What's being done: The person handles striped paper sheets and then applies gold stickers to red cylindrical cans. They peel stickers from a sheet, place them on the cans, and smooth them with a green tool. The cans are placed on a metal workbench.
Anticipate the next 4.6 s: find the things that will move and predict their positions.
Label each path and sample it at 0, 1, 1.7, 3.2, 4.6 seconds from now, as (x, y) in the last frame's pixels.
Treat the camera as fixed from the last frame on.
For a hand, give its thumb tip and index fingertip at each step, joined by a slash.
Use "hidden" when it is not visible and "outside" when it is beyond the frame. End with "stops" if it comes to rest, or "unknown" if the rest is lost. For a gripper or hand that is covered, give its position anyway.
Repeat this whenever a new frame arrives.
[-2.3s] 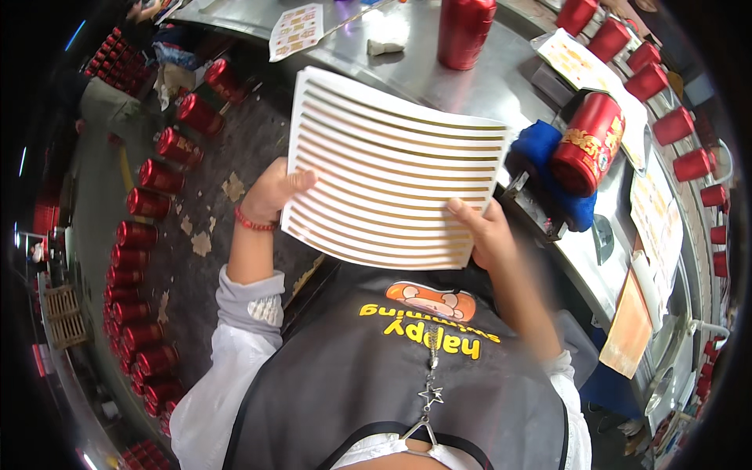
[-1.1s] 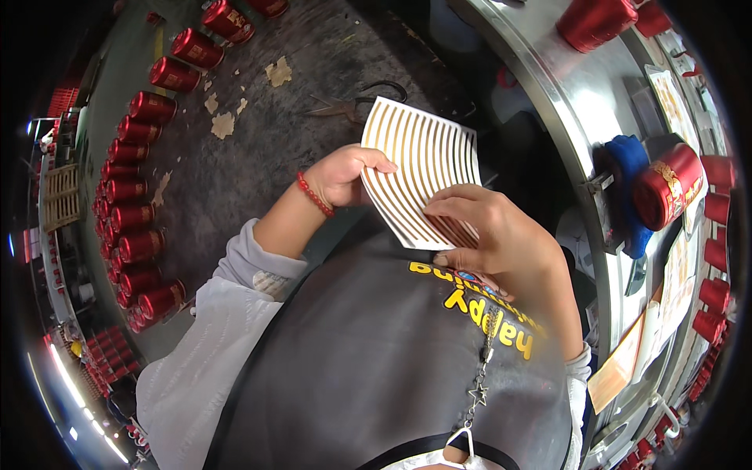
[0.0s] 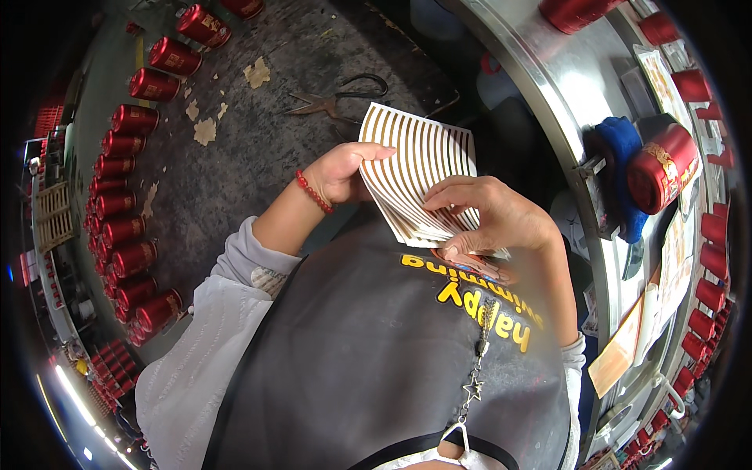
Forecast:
stack of gold-striped sheets: (421, 179) (421, 183) (425, 184) (356, 97) (594, 372)
single gold-striped sheet: (423, 172) (424, 164) (442, 174) (674, 257) (639, 379)
left hand: (393, 150)/(413, 152) (388, 130)/(414, 143) (379, 147)/(416, 152) (297, 97)/(297, 101) (611, 359)/(605, 359)
right hand: (445, 257)/(431, 208) (445, 244)/(436, 211) (472, 185)/(467, 184) (689, 354)/(694, 349) (542, 411)/(553, 394)

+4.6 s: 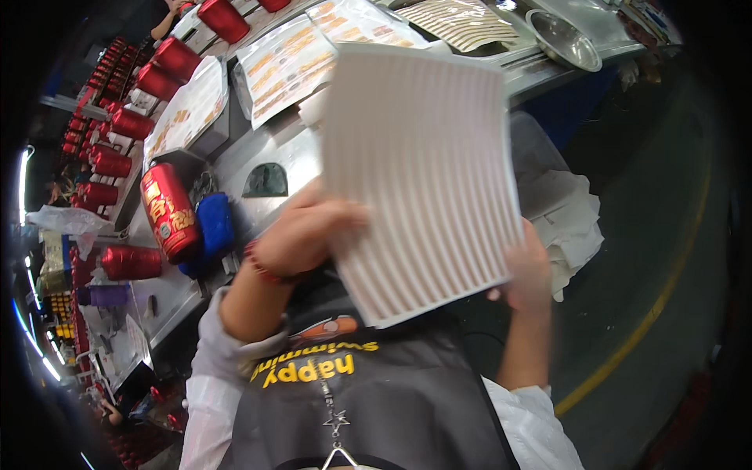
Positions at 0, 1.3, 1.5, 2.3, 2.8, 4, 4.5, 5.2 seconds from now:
stack of gold-striped sheets: (421, 188) hidden hidden hidden (395, 150) hidden hidden hidden
left hand: (354, 206)/(368, 205) (314, 251)/(325, 253) (311, 256)/(322, 257) (283, 118)/(280, 95) (227, 176)/(222, 160) (310, 225)/(303, 196) (317, 159)/(311, 141) (340, 158)/(328, 136)
right hand: (509, 249)/(497, 216) (417, 136)/(415, 122) (410, 115)/(410, 103) (412, 109)/(411, 101) (419, 148)/(414, 140) (321, 123)/(323, 114) (375, 131)/(373, 131) (405, 114)/(407, 115)

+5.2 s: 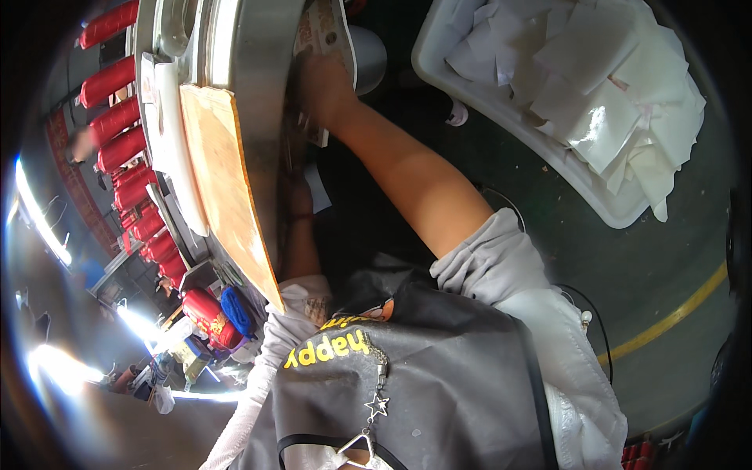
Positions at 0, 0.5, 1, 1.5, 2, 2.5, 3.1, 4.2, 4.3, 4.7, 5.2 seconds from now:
stack of gold lettering decal sheets: (324, 47) (317, 86) (322, 97) (334, 102) (328, 92) (380, 94) (460, 108) (609, 57) hidden (566, 142) (506, 156)
left hand: (301, 160)/(278, 146) (295, 158)/(283, 153) (298, 156)/(281, 143) (300, 161)/(284, 149) (273, 158)/(268, 154) (294, 148)/(281, 147) (330, 168)/(344, 152) (366, 234)/(389, 197) (362, 233)/(388, 195) (382, 235)/(397, 203) (446, 357)/(455, 271)
right hand: (297, 84)/(304, 77) (322, 154)/(327, 159) (339, 165)/(341, 168) (357, 174)/(359, 178) (356, 147)/(353, 140) (444, 145)/(432, 134) (545, 211)/(537, 197) (639, 222)/(637, 203) (715, 296)/(698, 300) (568, 219)/(573, 208) (435, 322)/(450, 293)

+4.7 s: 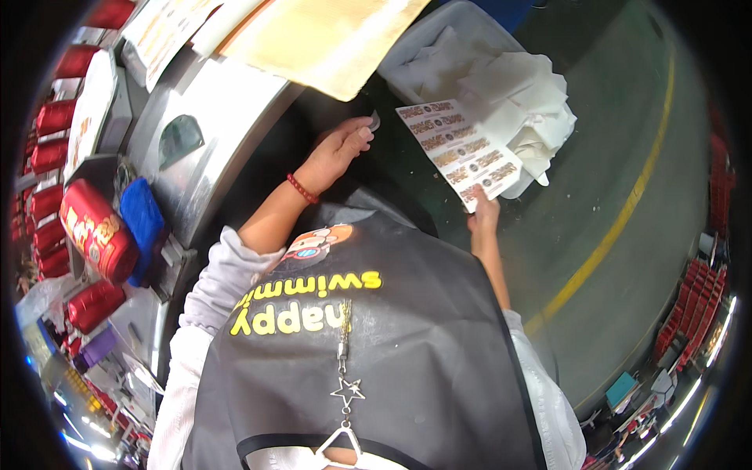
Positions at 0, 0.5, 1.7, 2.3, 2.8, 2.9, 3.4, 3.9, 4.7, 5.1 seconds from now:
stack of gold lettering decal sheets: (461, 150) (452, 116) (436, 139) (435, 137) (433, 139) stops
left hand: (365, 136)/(370, 125) (473, 187)/(461, 129) (437, 166)/(446, 150) (435, 161)/(444, 145) (434, 162)/(443, 149) (435, 162)/(443, 147) (432, 161)/(441, 148) (434, 158)/(442, 149) (431, 157)/(439, 145) (428, 156)/(438, 144)
right hand: (474, 187)/(476, 183) (444, 177)/(465, 137) (411, 207)/(448, 147) (414, 199)/(444, 144) (415, 200)/(442, 144) (416, 198)/(442, 144) (417, 197)/(439, 144) stops

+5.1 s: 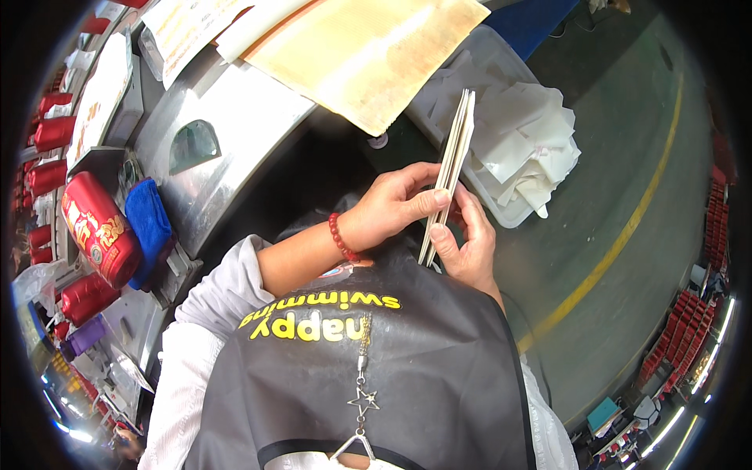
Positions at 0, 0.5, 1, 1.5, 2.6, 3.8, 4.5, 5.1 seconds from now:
right hand: (430, 227)/(452, 178) (428, 229)/(452, 179) (429, 230)/(451, 180) (429, 231)/(451, 179) (427, 229)/(449, 179) (427, 228)/(448, 179) (433, 224)/(449, 181) (443, 217)/(452, 180)

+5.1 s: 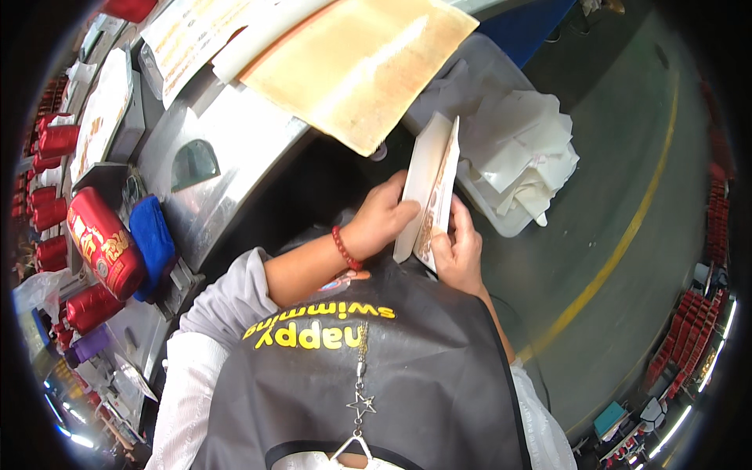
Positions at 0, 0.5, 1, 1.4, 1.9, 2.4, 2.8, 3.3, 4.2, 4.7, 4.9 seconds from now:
stack of gold lettering decal sheets: (442, 197) (487, 197) (515, 179) (459, 87) (417, 88) hidden hidden hidden hidden hidden hidden
thin batch of gold lettering decal sheets: (421, 186) (404, 162) (346, 181) (299, 195) (304, 216) (321, 222) (365, 209) (509, 153) outside outside outside
left hand: (413, 205)/(423, 182) (380, 171)/(394, 151) (258, 195)/(267, 192) (222, 240)/(233, 231) (228, 260)/(236, 249) (251, 240)/(259, 228) (287, 213)/(301, 208) (368, 160)/(416, 165) (292, 200)/(324, 192) (278, 210)/(313, 203) (278, 217)/(307, 208)
right hand: (438, 231)/(446, 193) (516, 224)/(514, 202) (551, 212)/(554, 191) (509, 133)/(510, 114) (441, 113)/(441, 94) (350, 70)/(348, 65) (439, 190)/(428, 139) (585, 205)/(580, 189) unknown

